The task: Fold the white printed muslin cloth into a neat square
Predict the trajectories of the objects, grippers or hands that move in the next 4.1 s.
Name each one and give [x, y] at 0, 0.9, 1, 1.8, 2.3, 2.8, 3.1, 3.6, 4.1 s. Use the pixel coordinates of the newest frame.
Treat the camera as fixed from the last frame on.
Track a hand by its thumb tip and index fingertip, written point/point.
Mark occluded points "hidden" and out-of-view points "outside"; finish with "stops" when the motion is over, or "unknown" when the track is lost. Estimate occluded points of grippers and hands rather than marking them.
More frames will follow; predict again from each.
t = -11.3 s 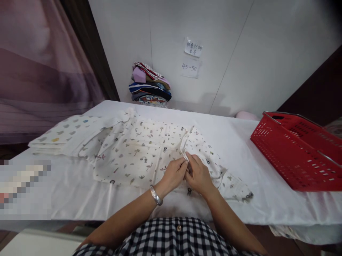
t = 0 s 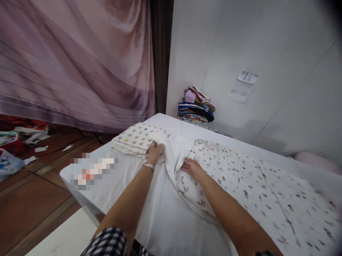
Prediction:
white printed muslin cloth: [240, 185] [238, 193] [240, 195] [246, 206] [256, 218] [259, 212] [262, 213] [258, 213] [257, 213]
left hand: [162, 144]/[160, 144] [169, 193]/[169, 181] [159, 186]/[166, 181] [162, 205]/[159, 195] [168, 200]/[165, 199] [174, 207]/[171, 205] [176, 211]/[175, 212] [181, 217]/[182, 211] [151, 169]/[152, 160]
right hand: [183, 161]/[182, 159] [178, 206]/[176, 189] [186, 190]/[184, 180] [173, 215]/[166, 194] [195, 196]/[190, 186] [187, 220]/[175, 205] [187, 223]/[174, 208] [182, 219]/[178, 203] outside

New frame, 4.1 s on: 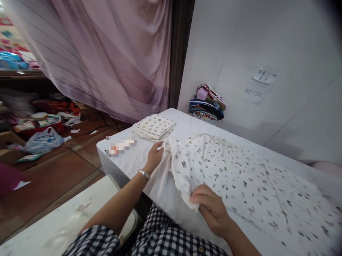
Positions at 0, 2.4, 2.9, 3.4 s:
white printed muslin cloth: [246, 185] [219, 152] [211, 148] [205, 152]
left hand: [162, 148]/[164, 142] [150, 116]/[150, 114] [158, 93]/[159, 93] [152, 118]/[151, 119]
right hand: [201, 203]/[191, 201] [187, 161]/[176, 144] [133, 140]/[129, 136] [135, 155]/[133, 141]

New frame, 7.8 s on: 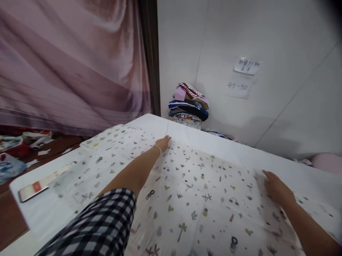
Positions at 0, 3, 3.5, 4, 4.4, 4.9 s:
white printed muslin cloth: [198, 196] hidden [188, 196] [233, 252] [252, 230] [255, 243]

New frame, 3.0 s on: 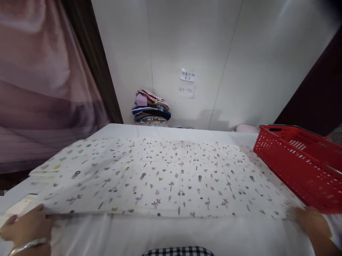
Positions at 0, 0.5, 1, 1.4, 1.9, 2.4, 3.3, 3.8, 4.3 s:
white printed muslin cloth: hidden [170, 179] [195, 177] [205, 169] [208, 175] [221, 174] [220, 174] [217, 176] [219, 177]

